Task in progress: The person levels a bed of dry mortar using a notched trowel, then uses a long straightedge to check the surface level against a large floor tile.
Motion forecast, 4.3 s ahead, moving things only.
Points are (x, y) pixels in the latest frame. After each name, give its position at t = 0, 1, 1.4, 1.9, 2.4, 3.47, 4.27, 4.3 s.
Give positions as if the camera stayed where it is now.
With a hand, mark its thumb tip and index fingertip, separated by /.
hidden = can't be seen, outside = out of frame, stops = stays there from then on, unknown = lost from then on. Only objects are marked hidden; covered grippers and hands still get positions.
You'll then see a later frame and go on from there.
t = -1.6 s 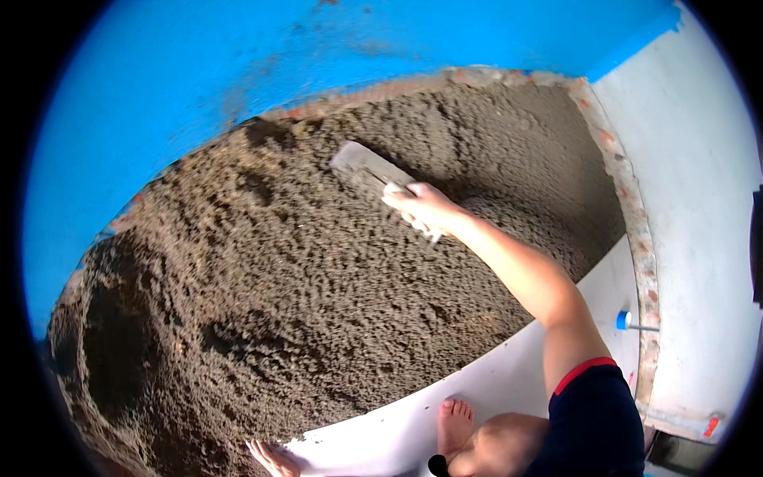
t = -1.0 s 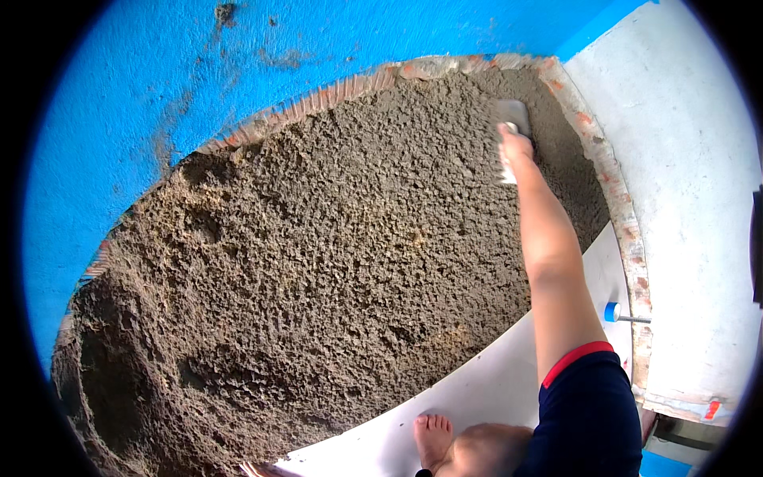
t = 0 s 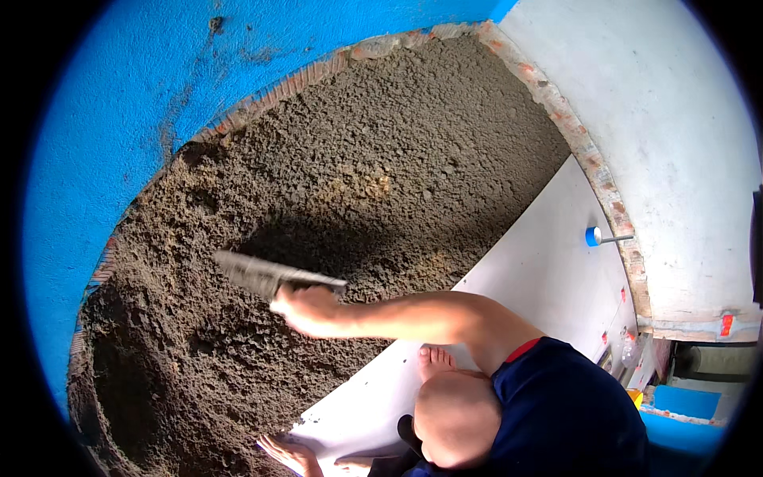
notched steel trowel: (280, 277) (421, 242) (359, 252) (344, 290) (311, 286) (282, 372) (218, 375) (212, 369)
left hand: (280, 437)/(262, 432) (286, 436)/(266, 431) (284, 436)/(265, 427) (292, 435)/(270, 427) (295, 433)/(275, 424) (297, 442)/(274, 442) (310, 452)/(303, 449) (310, 451)/(304, 449)
right hand: (296, 304)/(299, 299) (410, 270)/(410, 258) (344, 259)/(349, 253) (333, 297)/(337, 294) (318, 315)/(322, 302) (309, 380)/(300, 367) (211, 373)/(211, 362) (212, 368)/(212, 359)

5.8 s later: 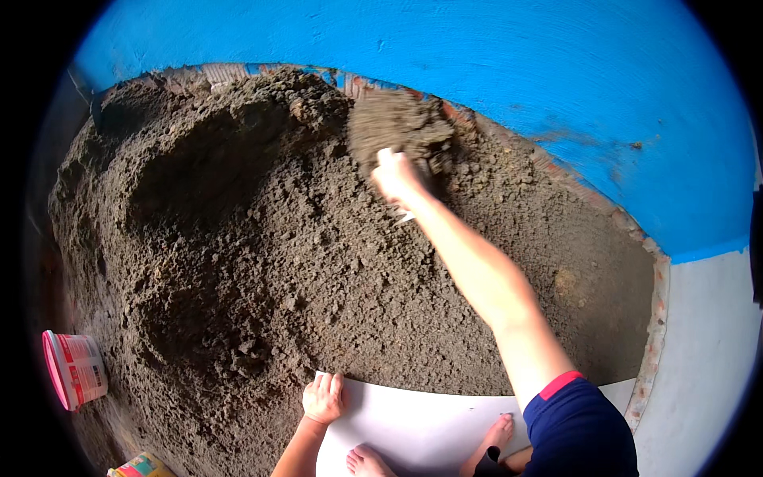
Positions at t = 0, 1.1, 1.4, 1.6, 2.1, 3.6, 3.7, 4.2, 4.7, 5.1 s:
notched steel trowel: (397, 169) (376, 156) (451, 166) (510, 188) (614, 260) (386, 245) (440, 234) (607, 286) (617, 282) (526, 216)
left hand: (349, 385)/(344, 370) (339, 383)/(336, 375) (333, 381)/(330, 373) (332, 379)/(329, 371) (331, 382)/(328, 371) (324, 376)/(324, 369) (321, 377)/(320, 368) (320, 375)/(318, 367) (324, 379)/(320, 369) (331, 380)/(329, 369)
right hand: (391, 171)/(394, 170) (348, 181)/(356, 168) (432, 181)/(444, 181) (498, 195)/(502, 198) (591, 259)/(600, 260) (381, 276)/(384, 275) (434, 269)/(439, 268) (594, 280)/(596, 284) (598, 279)/(608, 281) (502, 233)/(512, 224)

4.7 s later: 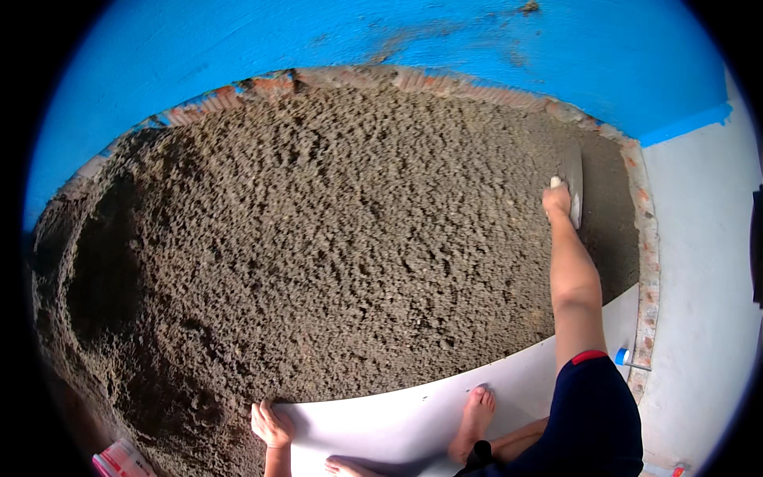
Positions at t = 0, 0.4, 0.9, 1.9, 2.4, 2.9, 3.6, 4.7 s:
notched steel trowel: (570, 185) (408, 156) (234, 319) (249, 301) (254, 298) (134, 414) (175, 433) hidden
left hand: (274, 408)/(266, 400) (279, 407)/(272, 398) (280, 397)/(273, 392) (288, 397)/(281, 396) (297, 393)/(290, 395) (307, 387)/(294, 382) (350, 419)/(351, 414) (449, 340)/(487, 315)
right hand: (544, 188)/(558, 186) (382, 190)/(393, 172) (245, 354)/(241, 341) (221, 342)/(228, 327) (229, 344)/(238, 342) (185, 457)/(185, 444) (513, 390)/(520, 373) outside

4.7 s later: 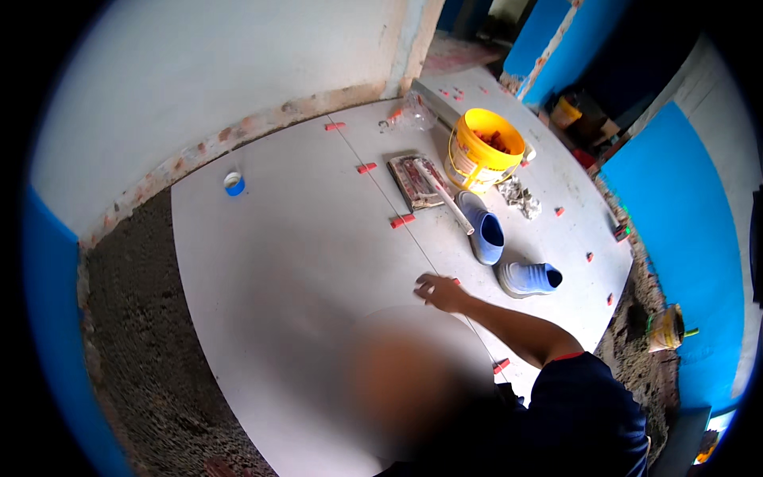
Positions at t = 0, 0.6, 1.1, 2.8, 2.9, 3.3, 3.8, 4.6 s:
long metal straightedge: (444, 111) (444, 111) (444, 111) hidden hidden (341, 107) (246, 240) (256, 214)
yellow bucket of red tile wedges: (483, 150) (483, 153) (513, 196) stops
left hand: (245, 469)/(215, 455) (317, 256)/(295, 240) (347, 207)/(325, 197) (277, 307)/(274, 290) (272, 313)/(269, 294) (307, 339)/(286, 318) (281, 385)/(247, 369) (252, 287)/(228, 272)
right hand: (418, 292)/(419, 286) (496, 178)/(496, 161) (473, 137)/(485, 129) unknown

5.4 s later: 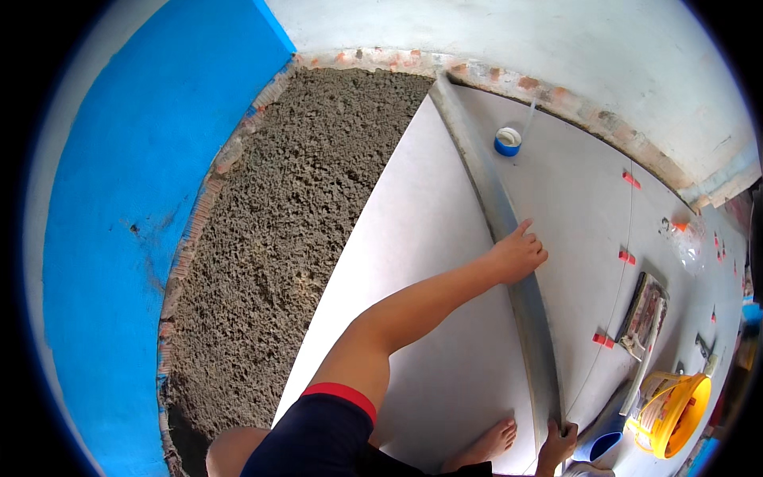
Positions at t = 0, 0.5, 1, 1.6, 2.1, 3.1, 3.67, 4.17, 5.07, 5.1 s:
long metal straightedge: (510, 238) (511, 233) (495, 219) (439, 255) (497, 215) (451, 167) (405, 177) (369, 254) (440, 162) (438, 160)
left hand: (522, 263)/(535, 258) (519, 247)/(524, 246) (499, 223)/(503, 221) (452, 262)/(458, 260) (506, 228)/(508, 226) (454, 171)/(457, 162) (414, 178)/(416, 170) (391, 279)/(393, 268) (453, 167)/(454, 160) (448, 163)/(449, 155)
right hand: (553, 423)/(563, 427) (547, 421)/(558, 417) (554, 411)/(561, 400) (556, 418)/(558, 405) (563, 408)/(570, 395) (566, 313)/(568, 297) (536, 311)/(540, 300) (546, 374)/(545, 363) (560, 312)/(566, 299) (558, 303)/(564, 291)

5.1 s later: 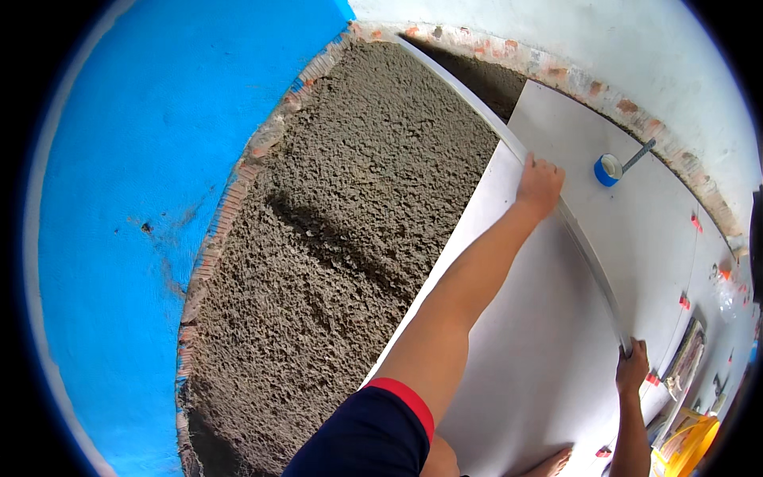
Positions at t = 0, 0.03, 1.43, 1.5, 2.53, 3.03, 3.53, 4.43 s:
long metal straightedge: (536, 176) (534, 174) (456, 199) (451, 209) (429, 248) (400, 320) (389, 367) (367, 362)
left hand: (552, 187)/(554, 179) (547, 181)/(549, 172) (490, 228)/(479, 201) (486, 240)/(475, 212) (447, 268)/(444, 253) (412, 341)/(409, 327) (392, 374)/(395, 363) (380, 373)/(377, 358)
right hand: (625, 350)/(633, 338) (625, 342)/(633, 330) (618, 333)/(619, 321) (616, 339)/(617, 328) (581, 392)/(584, 380) (580, 426)/(577, 416) (586, 425)/(581, 415) (582, 411)/(576, 401)

